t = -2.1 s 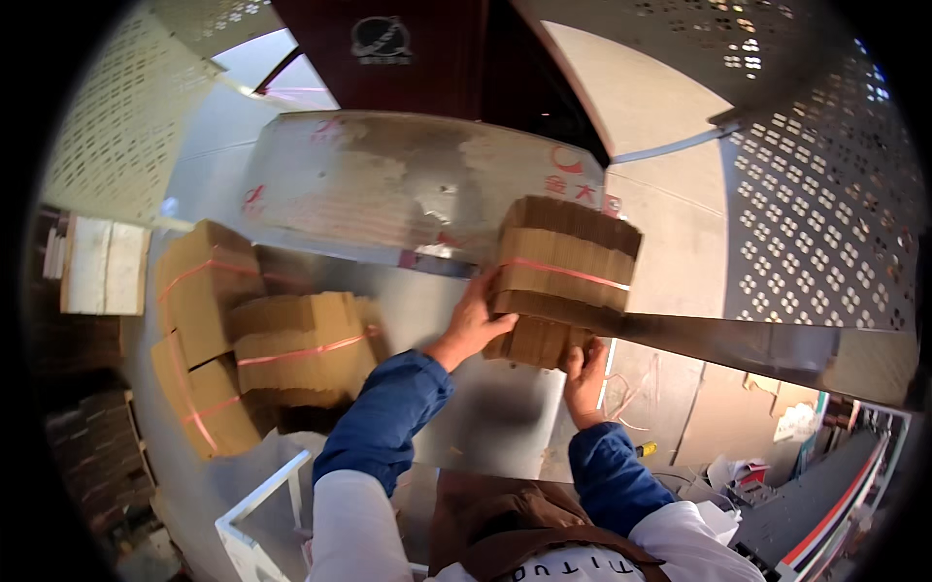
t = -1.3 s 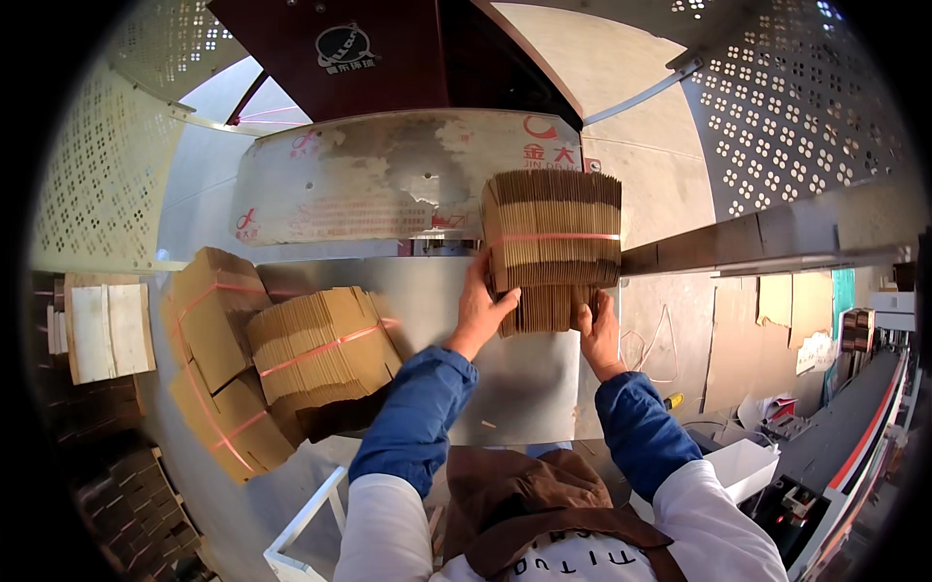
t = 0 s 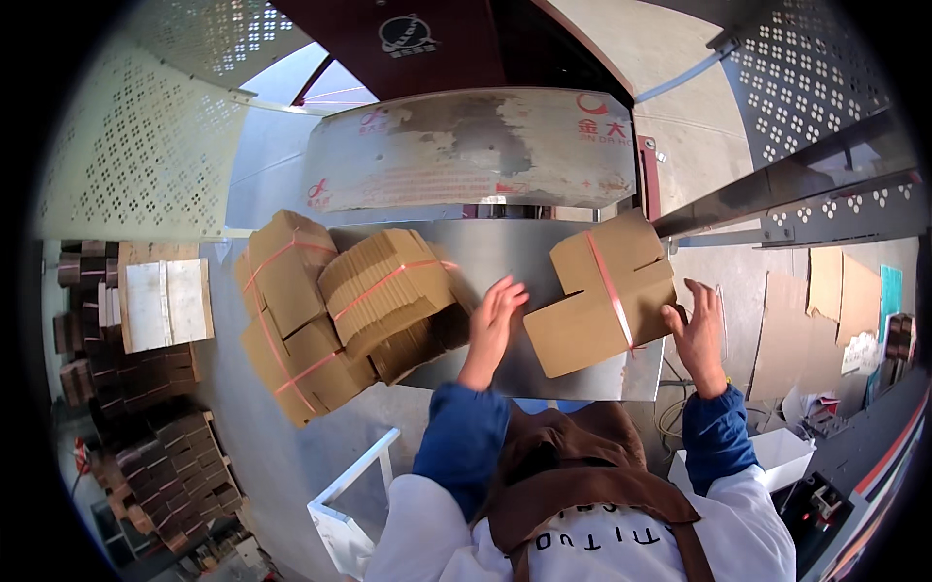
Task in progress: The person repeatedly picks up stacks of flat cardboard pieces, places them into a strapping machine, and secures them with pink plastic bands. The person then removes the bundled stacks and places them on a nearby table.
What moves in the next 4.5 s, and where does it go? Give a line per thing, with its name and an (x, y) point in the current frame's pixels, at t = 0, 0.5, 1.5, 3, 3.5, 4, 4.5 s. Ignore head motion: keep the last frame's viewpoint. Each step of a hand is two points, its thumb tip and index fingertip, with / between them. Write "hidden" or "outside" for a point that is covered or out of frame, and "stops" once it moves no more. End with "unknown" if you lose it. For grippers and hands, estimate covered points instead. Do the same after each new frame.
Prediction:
strapped cardboard bundle: (606, 295) (627, 277) (618, 296) (576, 225) (606, 206) stops
strapped cardboard bundle: (393, 298) (401, 291) (437, 292) (460, 212) (481, 196) (490, 194) (489, 196)
left hand: (507, 294)/(511, 279) (360, 313)/(370, 305) (397, 288)/(376, 271) (409, 209)/(417, 210) (440, 184)/(443, 185) (431, 193)/(441, 195) (429, 201)/(445, 204)
right hand: (665, 308)/(691, 281) (433, 238)/(430, 254) (659, 294)/(690, 284) (638, 243)/(653, 252) (567, 222)/(566, 182) (561, 233)/(559, 194) (557, 238)/(557, 198)

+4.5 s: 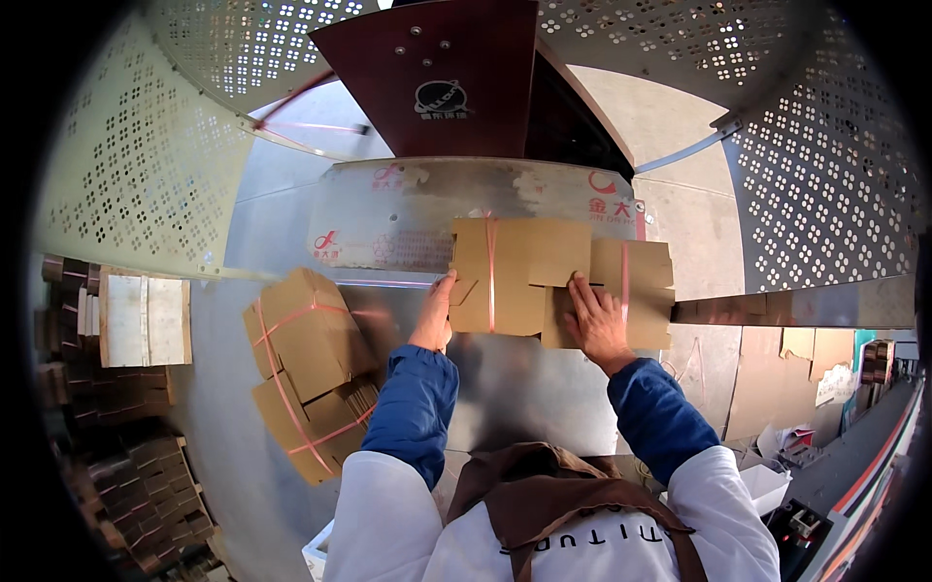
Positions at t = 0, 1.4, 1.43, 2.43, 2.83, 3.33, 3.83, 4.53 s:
strapped cardboard bundle: (615, 294) (616, 294) (617, 292) (613, 308) (559, 297) (614, 278) stops
strapped cardboard bundle: (510, 274) (510, 273) (510, 272) (499, 306) (504, 394) (597, 384) stops
cross-strapped double cardboard bundle: (312, 375) (312, 375) (312, 375) (312, 375) (312, 375) (312, 375) (319, 371) (486, 337)
left hand: (450, 272)/(463, 274) (453, 266)/(464, 270) (452, 266)/(464, 269) (500, 261)/(501, 265) (466, 350)/(478, 346) (522, 360)/(511, 336) (293, 409)/(305, 399) (431, 357)/(439, 348)
right hand: (571, 318)/(575, 284) (565, 316)/(573, 280) (565, 316)/(573, 279) (592, 375)/(626, 358) (576, 372)/(590, 353) (654, 354)/(671, 333) (363, 438)/(386, 400) (505, 440)/(530, 411)

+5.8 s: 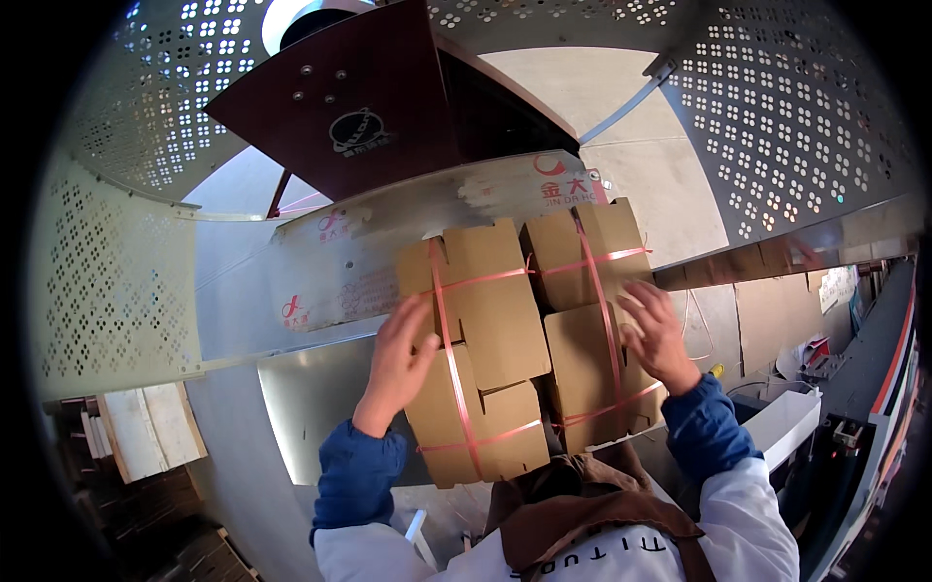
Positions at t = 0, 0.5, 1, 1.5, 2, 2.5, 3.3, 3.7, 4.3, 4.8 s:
strapped cardboard bundle: (585, 256) (588, 259) (592, 255) (587, 258) (588, 257) (589, 256) (567, 259) (374, 388) (409, 442) (460, 404)
strapped cardboard bundle: (600, 371) (602, 374) (606, 372) (603, 371) (600, 372) (598, 373) (590, 371) (469, 298) (398, 326) (451, 280)
cross-strapped double cardboard bundle: (473, 354) (477, 357) (479, 355) (477, 352) (477, 351) (478, 350) (460, 368) (480, 465) (531, 372) (590, 323)
left hand: (433, 335)/(417, 300) (497, 366)/(483, 317) stops
right hand: (633, 326)/(631, 301) (593, 327)/(597, 288) stops

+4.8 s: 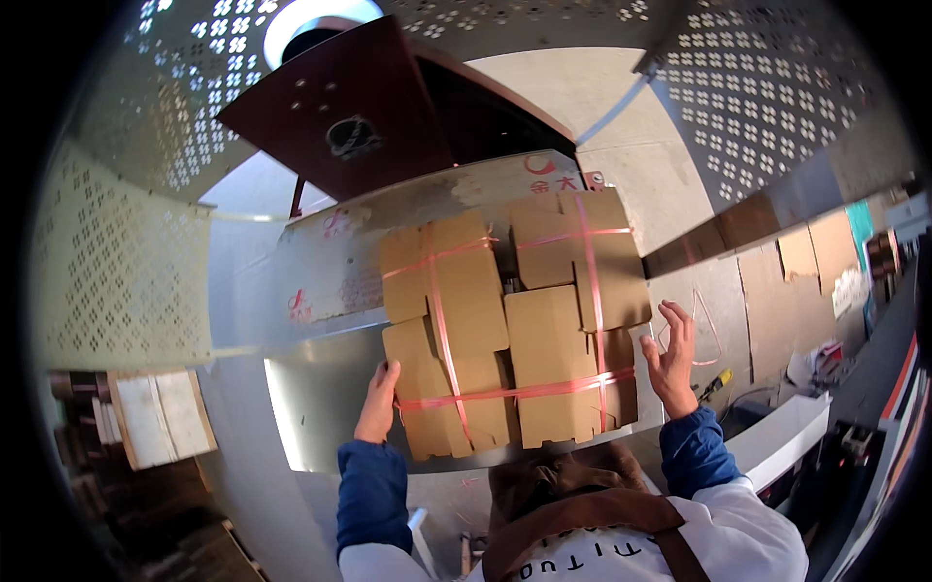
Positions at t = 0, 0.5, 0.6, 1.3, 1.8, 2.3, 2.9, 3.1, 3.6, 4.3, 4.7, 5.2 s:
strapped cardboard bundle: (449, 396) (446, 392) (446, 390) (448, 388) (453, 388) (455, 391) (454, 386) (452, 388) (453, 391) (451, 415) (308, 482) (258, 477)
strapped cardboard bundle: (441, 276) (440, 274) (441, 276) (437, 278) (443, 278) (444, 278) (447, 274) (446, 274) (449, 273) (431, 314) (282, 409) (235, 409)
cross-strapped double cardboard bundle: (577, 317) (567, 317) (567, 317) (567, 308) (575, 304) (574, 305) (571, 307) (570, 310) (571, 314) (556, 336) (363, 436) (290, 445)
left hand: (394, 360)/(404, 355) (412, 292)/(414, 295) (410, 292)/(414, 294) (416, 293)/(421, 300) (421, 293)/(422, 299) (418, 295)/(420, 299) (416, 290)/(417, 295) (416, 288)/(414, 293) (412, 290)/(405, 288) (420, 415)/(419, 404) (298, 463)/(302, 461) (251, 461)/(243, 465)
right hand: (639, 336)/(657, 306) (580, 291)/(581, 256) (586, 285)/(590, 250) (578, 297)/(584, 260) (577, 295)/(582, 257) (573, 296)/(578, 258) (572, 293)/(578, 256) (573, 292)/(578, 256) (606, 285)/(610, 264) (624, 301)/(614, 304) (428, 402)/(441, 391) (344, 390)/(366, 377)

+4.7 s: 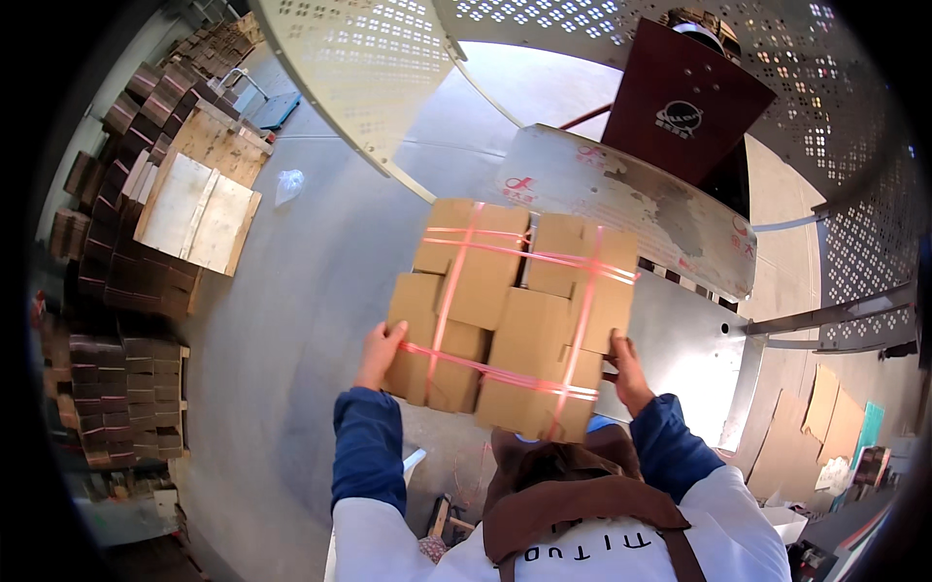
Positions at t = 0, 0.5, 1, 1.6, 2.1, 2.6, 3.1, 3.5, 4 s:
strapped cardboard bundle: (437, 346) (357, 309) (350, 325) stops
strapped cardboard bundle: (473, 255) (393, 223) (381, 232) stops
cross-strapped double cardboard bundle: (561, 327) (463, 292) (452, 304) stops
stack of flat cardboard pieces: hidden hidden outside outside outside outside (685, 495) (676, 400) (691, 385)
left hand: (406, 324)/(400, 326) (339, 291)/(320, 290) (512, 539)/(495, 558) (498, 572)/outside (518, 580)/outside outside (626, 497)/(611, 473) (651, 374)/(637, 393) (656, 380)/(644, 369)
right hand: (620, 333)/(612, 334) (537, 281)/(538, 286) (514, 378)/(520, 376) (367, 571)/(383, 564) outside (457, 565)/(441, 548) (725, 410)/(693, 421) (708, 360)/(690, 388) (725, 371)/(713, 374)

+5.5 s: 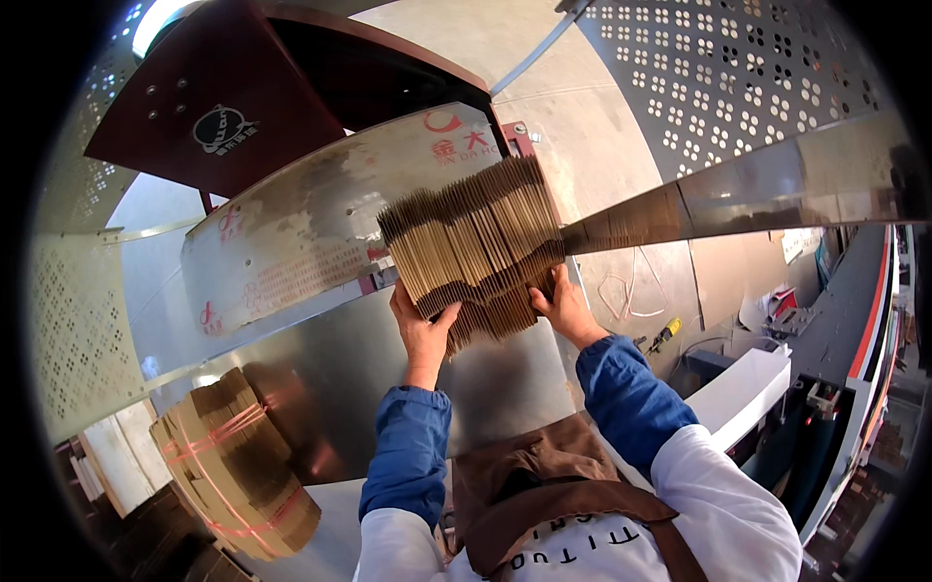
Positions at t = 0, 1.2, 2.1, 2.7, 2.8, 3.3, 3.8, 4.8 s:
stack of flat cardboard pieces: (475, 250) (494, 243) (497, 238) (501, 234) (495, 236) (495, 238) (492, 238) (500, 416)
left hand: (455, 306)/(404, 277) (463, 297)/(416, 271) (470, 298)/(421, 268) unknown
right hand: (534, 290)/(551, 269) (545, 288)/(555, 264) (548, 287)/(557, 262) (548, 288)/(558, 261) (547, 287)/(558, 261) (546, 288)/(556, 259) (542, 287)/(553, 255) (521, 383)/(532, 340)

